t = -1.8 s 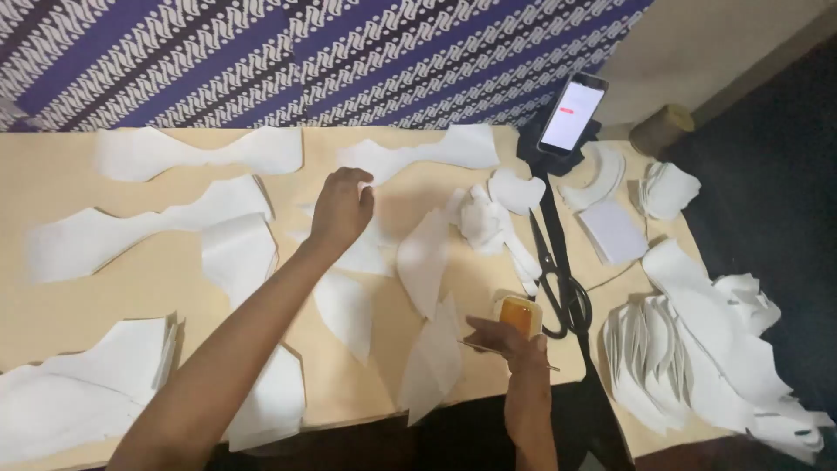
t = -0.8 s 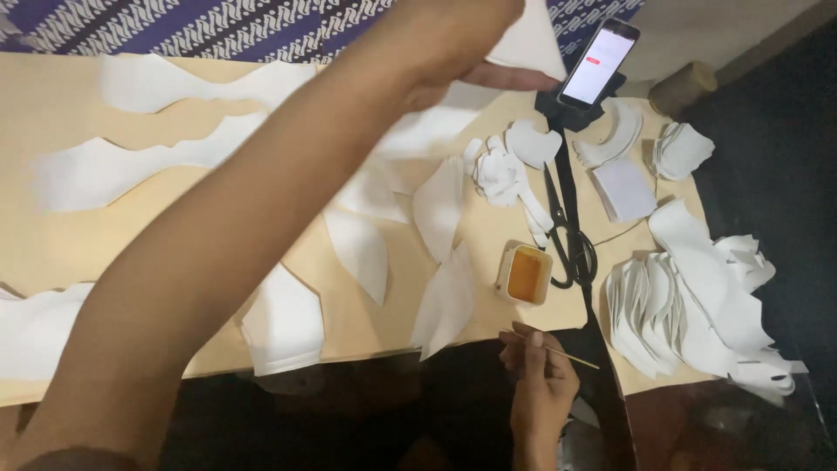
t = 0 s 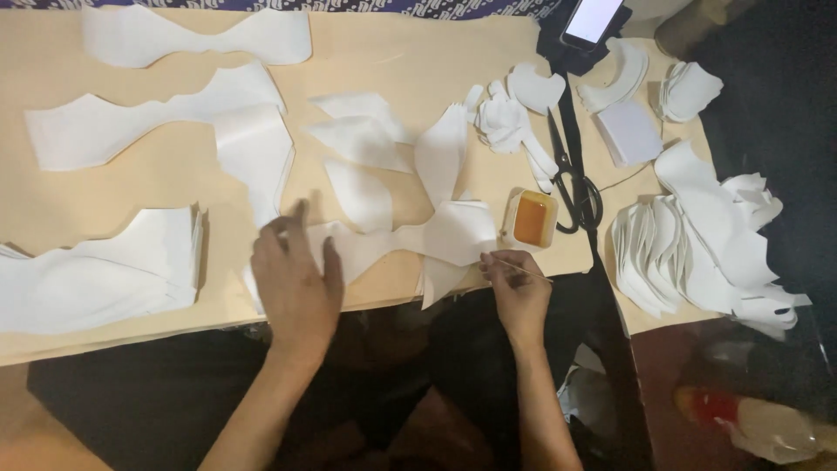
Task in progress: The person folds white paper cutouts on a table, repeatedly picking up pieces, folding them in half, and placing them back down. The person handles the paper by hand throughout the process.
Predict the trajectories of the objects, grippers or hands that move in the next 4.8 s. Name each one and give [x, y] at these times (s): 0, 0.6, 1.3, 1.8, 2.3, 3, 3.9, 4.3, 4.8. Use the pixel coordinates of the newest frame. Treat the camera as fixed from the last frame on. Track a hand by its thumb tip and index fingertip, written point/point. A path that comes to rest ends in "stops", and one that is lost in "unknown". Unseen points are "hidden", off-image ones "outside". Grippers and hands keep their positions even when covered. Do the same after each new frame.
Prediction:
white hourglass-shaped paper cutout: [399, 238] [391, 236] [392, 237] [394, 238] [421, 235] [411, 167] [298, 96] [383, 208] [435, 31]
thin wooden stick: [510, 266] [498, 263] [497, 259] [551, 277] [565, 335] hidden [401, 204] [481, 164] [459, 104]
left hand: [333, 245]/[314, 204] [462, 262]/[456, 232] [462, 261]/[456, 231] [460, 263]/[453, 223] [417, 247]/[416, 231] [409, 173]/[423, 153] [248, 50]/[333, 79] [440, 187]/[422, 164] [350, 56]/[351, 30]
right hand: [485, 257]/[490, 255] [479, 253]/[479, 247] [478, 246]/[479, 243] [521, 256]/[512, 257] [567, 325]/[538, 329] [526, 278]/[515, 250] [391, 223]/[410, 187] [452, 149]/[438, 158] outside/[541, 4]

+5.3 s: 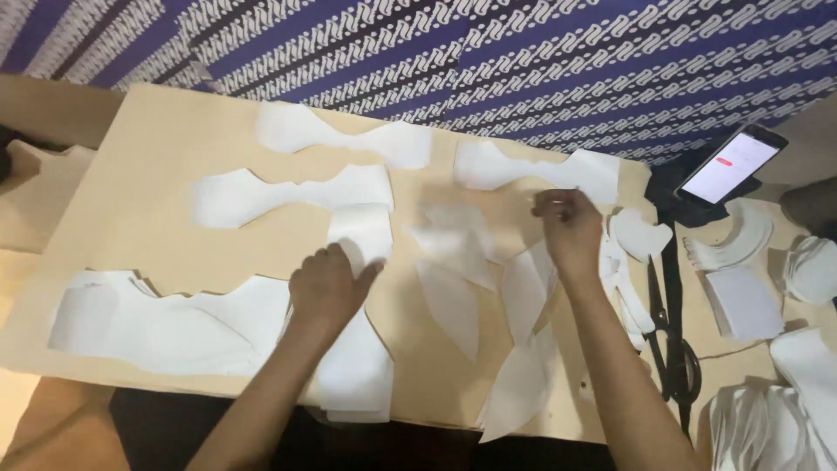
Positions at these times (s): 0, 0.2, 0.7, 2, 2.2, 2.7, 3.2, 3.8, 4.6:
stack of white hourglass-shaped cutouts: [356, 321] [355, 287] [386, 310] [539, 171] stops
notched white paper cutout: [296, 192] [296, 192] [296, 192] [296, 192] [276, 190] [274, 190] [267, 153] [281, 192] [257, 192]
thin wooden stick: [555, 201] [431, 250] hidden [534, 198] [421, 214] [384, 245] [397, 249] [367, 197] [411, 188]
left hand: [376, 261]/[340, 255] [368, 296]/[338, 284] [384, 362]/[399, 326] [357, 222]/[355, 195] [351, 220]/[350, 202] [324, 187]/[329, 184] [267, 167]/[268, 155] [350, 220]/[352, 217] [300, 198]/[301, 193]
right hand: [540, 202]/[545, 198] [428, 249]/[431, 246] [415, 269]/[413, 272] [551, 178]/[497, 191] [417, 205]/[403, 210] [387, 231]/[380, 229] [400, 233]/[396, 228] [367, 203]/[369, 204] [406, 188]/[402, 184]

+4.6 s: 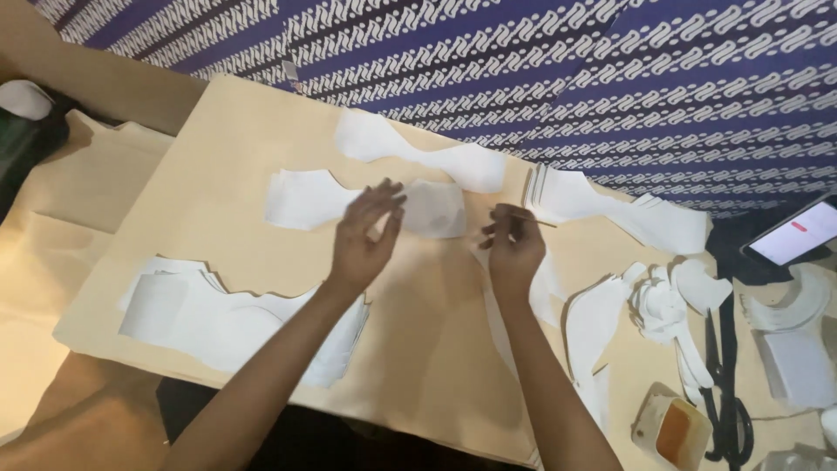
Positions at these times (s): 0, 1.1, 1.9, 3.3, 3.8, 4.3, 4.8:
notched white paper cutout: [356, 200] [346, 192] [364, 199] [417, 327] outside outside outside
thin wooden stick: [526, 218] [391, 182] [309, 221] [598, 264] stops
left hand: [396, 210]/[398, 206] [308, 169]/[314, 175] [278, 221]/[270, 216] [450, 392]/[437, 295] outside outside outside/[475, 448]
right hand: [499, 213]/[495, 208] [374, 175]/[369, 173] [290, 213]/[293, 212] [608, 277]/[610, 251] outside outside [684, 457]/[679, 422]

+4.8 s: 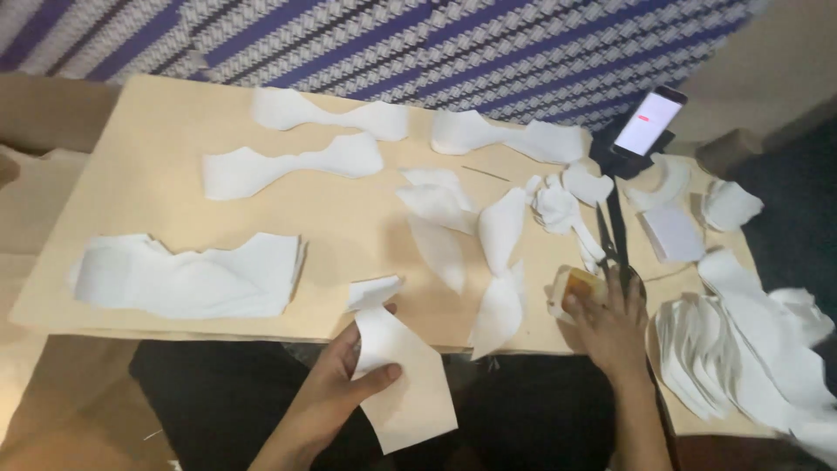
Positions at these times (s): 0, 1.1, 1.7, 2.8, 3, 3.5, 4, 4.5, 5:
notched white paper cutout: [390, 353] [390, 341] [385, 350] [411, 356] [408, 355] [414, 357] [408, 347] [406, 326] [395, 323]
left hand: [398, 366]/[392, 309] [415, 368]/[397, 286] [378, 319]/[369, 319] [409, 367]/[412, 330] [406, 366]/[408, 332] [410, 370]/[417, 330] [402, 356]/[416, 336] [424, 362]/[420, 318] [421, 356]/[422, 341]
right hand: [572, 300]/[574, 284] [555, 385]/[567, 319] [454, 441]/[491, 354] [487, 396]/[472, 344] [488, 392]/[473, 345] [496, 371]/[475, 337] [497, 404]/[460, 371] [446, 394]/[469, 327] [450, 399]/[436, 357]

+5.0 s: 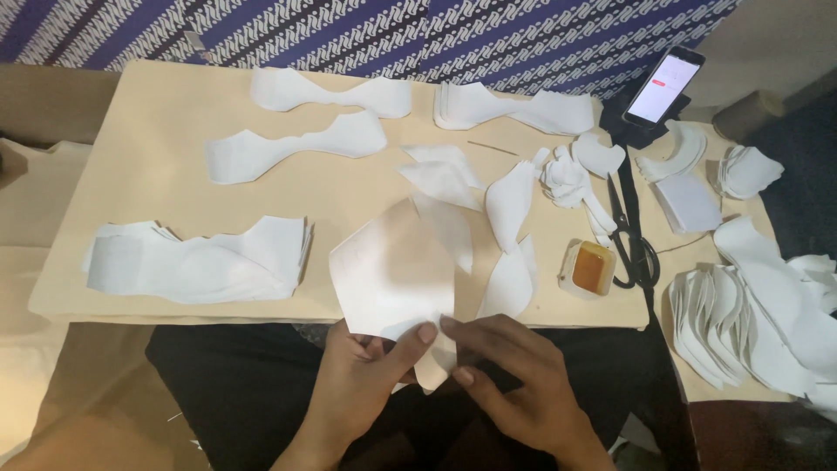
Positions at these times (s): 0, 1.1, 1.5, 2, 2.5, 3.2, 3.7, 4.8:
notched white paper cutout: [403, 294] [429, 336] [431, 355] [420, 366] [419, 347] [369, 245] [343, 182] [321, 114]
left hand: [430, 326]/[430, 313] [425, 320]/[442, 325] [433, 339]/[452, 317] [413, 311]/[422, 290] [407, 299]/[404, 281] [344, 222]/[323, 203] [332, 164]/[301, 148] [326, 123]/[314, 123]
right hand: [459, 366]/[445, 326] [451, 375]/[446, 355] [462, 353]/[441, 328] [469, 380]/[449, 366] [470, 375]/[472, 360] [485, 320]/[509, 322] [483, 313]/[521, 270] [483, 323]/[511, 286]

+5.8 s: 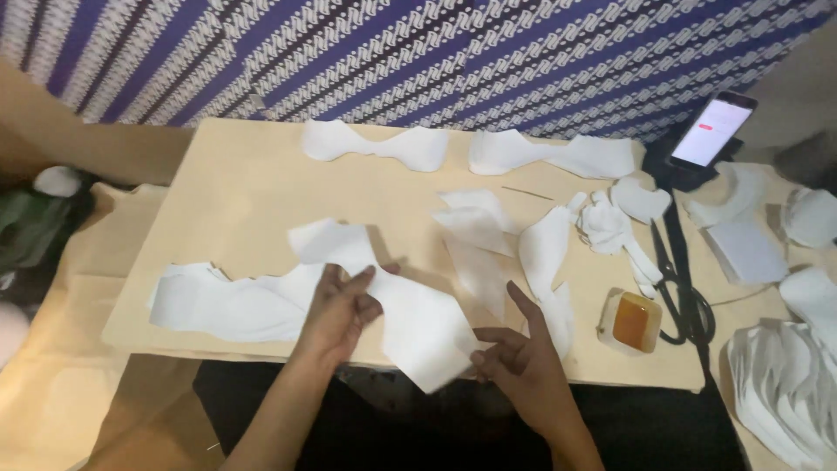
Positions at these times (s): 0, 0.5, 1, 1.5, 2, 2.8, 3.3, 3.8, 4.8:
notched white paper cutout: [390, 290] [339, 181] stops
left hand: [372, 268]/[341, 279] [415, 250]/[407, 232] [630, 353]/[627, 280] [640, 347]/[628, 282] [592, 337]/[574, 296] [553, 356]/[546, 328] [519, 337]/[513, 322] [486, 284]/[457, 255] [468, 270]/[437, 246]
right hand: [476, 355]/[510, 287] [675, 349]/[690, 325] [650, 345]/[647, 304] [647, 352]/[650, 323] [661, 396]/[690, 390] [563, 344]/[602, 327] [563, 337]/[596, 317] [658, 348]/[675, 331] [535, 343]/[547, 322]

